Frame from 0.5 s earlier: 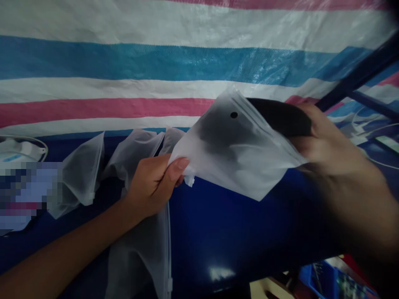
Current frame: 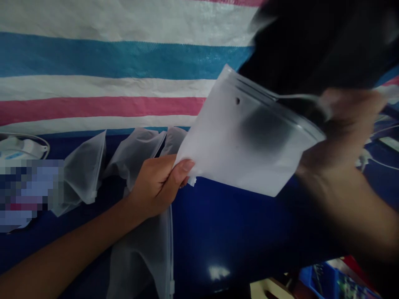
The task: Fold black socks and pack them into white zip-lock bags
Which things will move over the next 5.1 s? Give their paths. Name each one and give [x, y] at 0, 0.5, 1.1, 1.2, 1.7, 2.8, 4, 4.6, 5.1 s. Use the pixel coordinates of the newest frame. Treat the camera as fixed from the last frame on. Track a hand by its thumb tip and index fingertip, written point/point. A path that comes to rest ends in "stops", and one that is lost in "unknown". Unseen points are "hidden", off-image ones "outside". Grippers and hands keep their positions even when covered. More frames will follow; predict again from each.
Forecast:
black socks with orange logo: [300, 78] [314, 56] [246, 160] [247, 161] [244, 163] [243, 170] [258, 169] [259, 173] [278, 182]
white zip-lock bag with logo: [246, 137] [225, 145] [171, 135] [170, 135] [173, 136] stops
left hand: [189, 160]/[183, 188] [186, 158]/[179, 188] [140, 124]/[151, 163] [141, 125]/[151, 163] [143, 127]/[152, 165] [145, 128]/[154, 166] stops

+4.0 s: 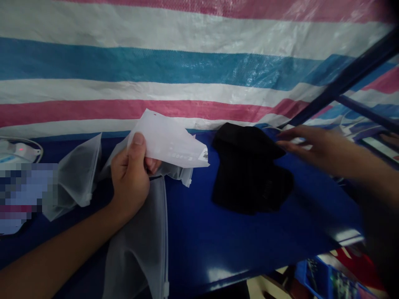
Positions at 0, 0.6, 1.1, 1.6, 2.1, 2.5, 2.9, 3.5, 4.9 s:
black socks with orange logo: [249, 169] [250, 173] [270, 181] [279, 172] stops
white zip-lock bag with logo: [168, 140] [169, 141] [169, 141] [169, 141] [169, 141] [170, 142] [170, 142] [177, 136] [199, 136]
left hand: [140, 130]/[149, 168] [140, 131]/[149, 168] [141, 132]/[149, 168] [143, 132]/[149, 168] [141, 132]/[149, 168] [142, 132]/[149, 168] [143, 132]/[149, 168] [149, 137]/[165, 159] [170, 141]/[164, 122]
right hand: [279, 145]/[275, 141] [280, 192]/[271, 167] [320, 177]/[308, 164] [284, 205]/[274, 175] [275, 206]/[272, 174] [288, 177]/[281, 164] [241, 153]/[242, 136] [256, 158]/[248, 138] [229, 145]/[224, 139]

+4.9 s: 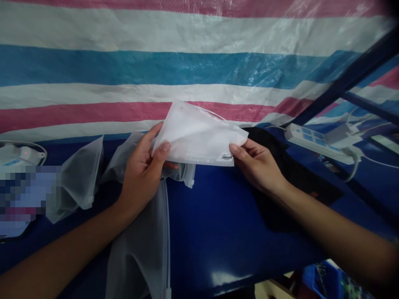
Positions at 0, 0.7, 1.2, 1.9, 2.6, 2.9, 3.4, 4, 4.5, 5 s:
white zip-lock bag with logo: [199, 137] [199, 151] [203, 198] [204, 179] [202, 191] [197, 202] [199, 188] [222, 174] [221, 174] [218, 176]
left hand: [170, 142]/[164, 123] [170, 146]/[153, 120] [181, 152]/[188, 147] [194, 167]/[192, 151] [189, 161]/[185, 139] [192, 164]/[189, 146] [185, 158]/[185, 143] [183, 152]/[178, 133] [194, 175]/[197, 169] [184, 177]/[196, 166]
right hand: [231, 146]/[225, 139] [231, 149]/[223, 146] [224, 163]/[218, 164] [231, 151]/[224, 149] [228, 155]/[228, 152] [223, 162]/[219, 156] [229, 151]/[226, 139] [224, 151]/[224, 148] [221, 154]/[220, 148] [220, 157]/[225, 129]

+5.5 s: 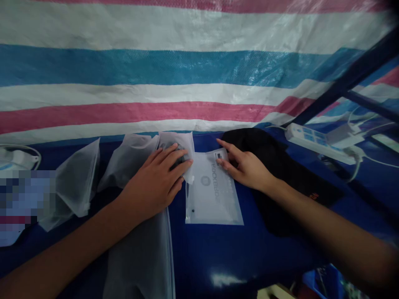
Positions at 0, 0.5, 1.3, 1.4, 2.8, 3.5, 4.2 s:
black socks with orange logo: hidden hidden hidden hidden [197, 156] [173, 144] hidden
white zip-lock bag with label: [178, 149] [178, 149] [178, 149] [176, 151] [199, 153] [172, 139] [177, 152]
left hand: [181, 176]/[192, 162] [177, 187]/[190, 168] [178, 177]/[187, 162] [180, 177]/[188, 164] [174, 154]/[182, 140] [157, 146]/[163, 133] [181, 171]/[187, 164]
right hand: [218, 162]/[217, 140] [220, 160]/[223, 131] [221, 160]/[221, 134] [220, 159]/[221, 134] [220, 163]/[233, 127] [219, 159]/[229, 129] [184, 175]/[179, 169]

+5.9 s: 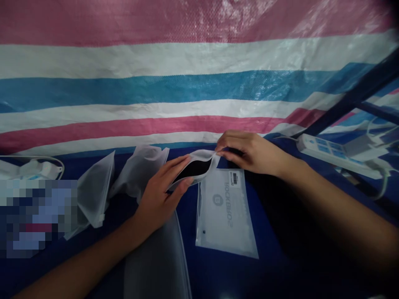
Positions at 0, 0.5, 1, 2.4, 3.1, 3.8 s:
black socks with orange logo: [196, 169] [192, 169] [203, 174] [260, 106] [250, 112] [237, 124]
white zip-lock bag with label: [198, 164] [196, 166] [190, 170] [183, 155] hidden hidden
left hand: [191, 179]/[193, 159] [187, 184]/[191, 157] [183, 184]/[191, 159] [186, 171]/[176, 176] unknown
right hand: [220, 155]/[215, 155] [213, 173]/[197, 176] [204, 181]/[189, 166] [225, 163]/[239, 133] [252, 103]/[241, 102] [241, 111]/[229, 111]

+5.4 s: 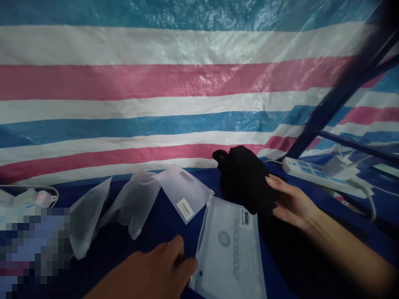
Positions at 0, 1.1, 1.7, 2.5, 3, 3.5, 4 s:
black socks with orange logo: [244, 177] hidden hidden [227, 201] [209, 237] [209, 251] [204, 244]
large frosted zip-lock bag: hidden outside [134, 294] outside stops
left hand: [169, 284]/[188, 271] [180, 267]/[170, 273] [150, 221]/[147, 223] [203, 255]/[195, 191] [196, 226]/[186, 178] [186, 223]/[182, 218] [192, 229]/[190, 201]

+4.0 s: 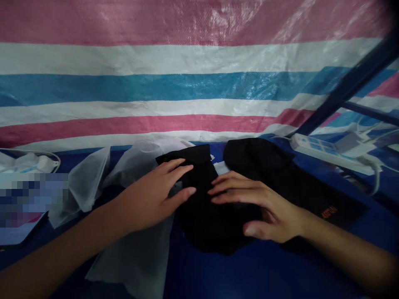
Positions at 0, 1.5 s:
black socks with orange logo: [206, 203] [270, 128]
left hand: [194, 191]/[193, 168] [263, 101]/[269, 92]
right hand: [241, 242]/[213, 203] [243, 162]/[255, 140]

